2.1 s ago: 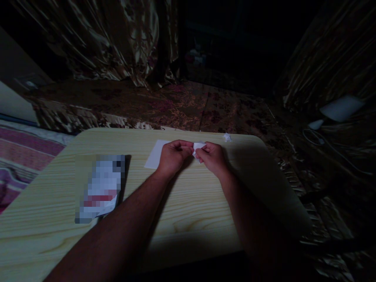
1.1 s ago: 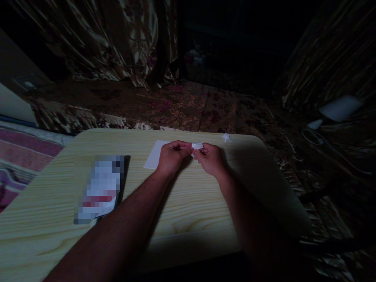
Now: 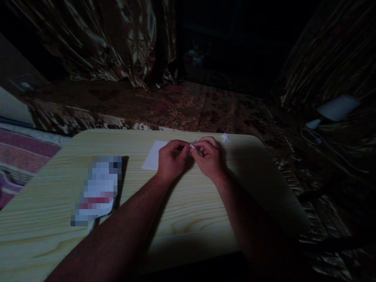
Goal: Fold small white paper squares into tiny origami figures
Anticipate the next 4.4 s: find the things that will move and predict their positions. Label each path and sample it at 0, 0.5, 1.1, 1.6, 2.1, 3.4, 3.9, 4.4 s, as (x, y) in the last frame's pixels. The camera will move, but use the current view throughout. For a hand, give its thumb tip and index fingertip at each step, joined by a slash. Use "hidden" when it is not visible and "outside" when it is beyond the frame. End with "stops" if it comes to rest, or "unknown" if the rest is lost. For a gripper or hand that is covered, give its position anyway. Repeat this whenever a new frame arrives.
folded white paper piece: (193, 146) (193, 146) (192, 147) (191, 150) (191, 154) (191, 156) stops

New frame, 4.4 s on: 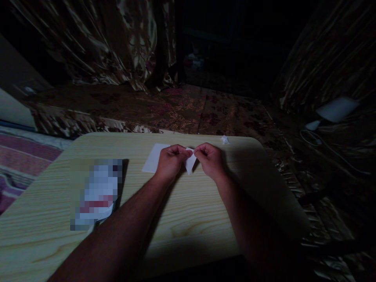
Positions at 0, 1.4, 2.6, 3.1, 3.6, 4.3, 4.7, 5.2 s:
folded white paper piece: (190, 160) (193, 151) stops
left hand: (192, 152)/(188, 154) (198, 158)/(194, 155) (190, 151)/(188, 149) stops
right hand: (196, 151)/(195, 152) (203, 145)/(203, 147) (197, 148)/(198, 150) (198, 149)/(198, 151) (197, 151)/(197, 153) (195, 151)/(196, 153) (194, 153)/(195, 156) (194, 154)/(196, 158)

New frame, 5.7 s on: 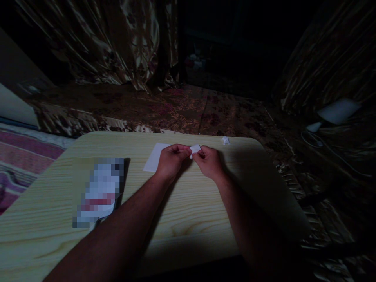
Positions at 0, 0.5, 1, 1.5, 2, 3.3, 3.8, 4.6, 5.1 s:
right hand: (195, 154)/(195, 157) (192, 154)/(195, 154) (194, 154)/(193, 152) (197, 153)/(194, 155) (196, 153)/(193, 155) (196, 152)/(196, 153) (198, 151)/(197, 149) stops

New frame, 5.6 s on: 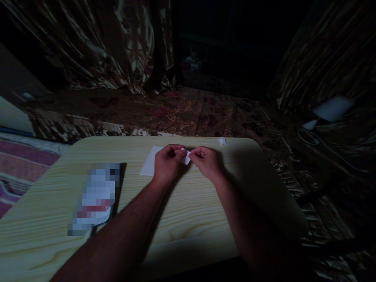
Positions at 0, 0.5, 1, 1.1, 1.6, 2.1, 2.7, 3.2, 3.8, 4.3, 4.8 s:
left hand: (186, 151)/(184, 148) (188, 154)/(186, 146) (191, 155)/(187, 150) (190, 154)/(186, 150) (189, 153)/(186, 154) (187, 153)/(184, 154) (190, 155)/(187, 155) (195, 163)/(191, 164) (190, 155)/(189, 157) (187, 152)/(186, 154) (188, 153)/(185, 150)

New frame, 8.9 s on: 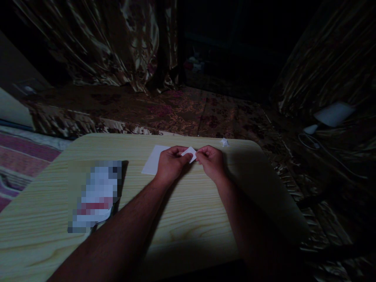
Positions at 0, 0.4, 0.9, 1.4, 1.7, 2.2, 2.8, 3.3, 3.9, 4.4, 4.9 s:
folded white paper piece: (190, 154) (190, 154) (190, 155) (190, 158) (191, 160) (190, 162) (187, 157) (188, 158) (190, 161) stops
left hand: (194, 155)/(190, 151) (193, 154)/(190, 151) (194, 156)/(191, 155) (194, 158)/(189, 156) (193, 157)/(190, 156) (190, 153)/(190, 157) (187, 151)/(185, 153) (190, 154)/(188, 151) (191, 157)/(192, 152) (192, 159)/(193, 152) (194, 160)/(194, 153)

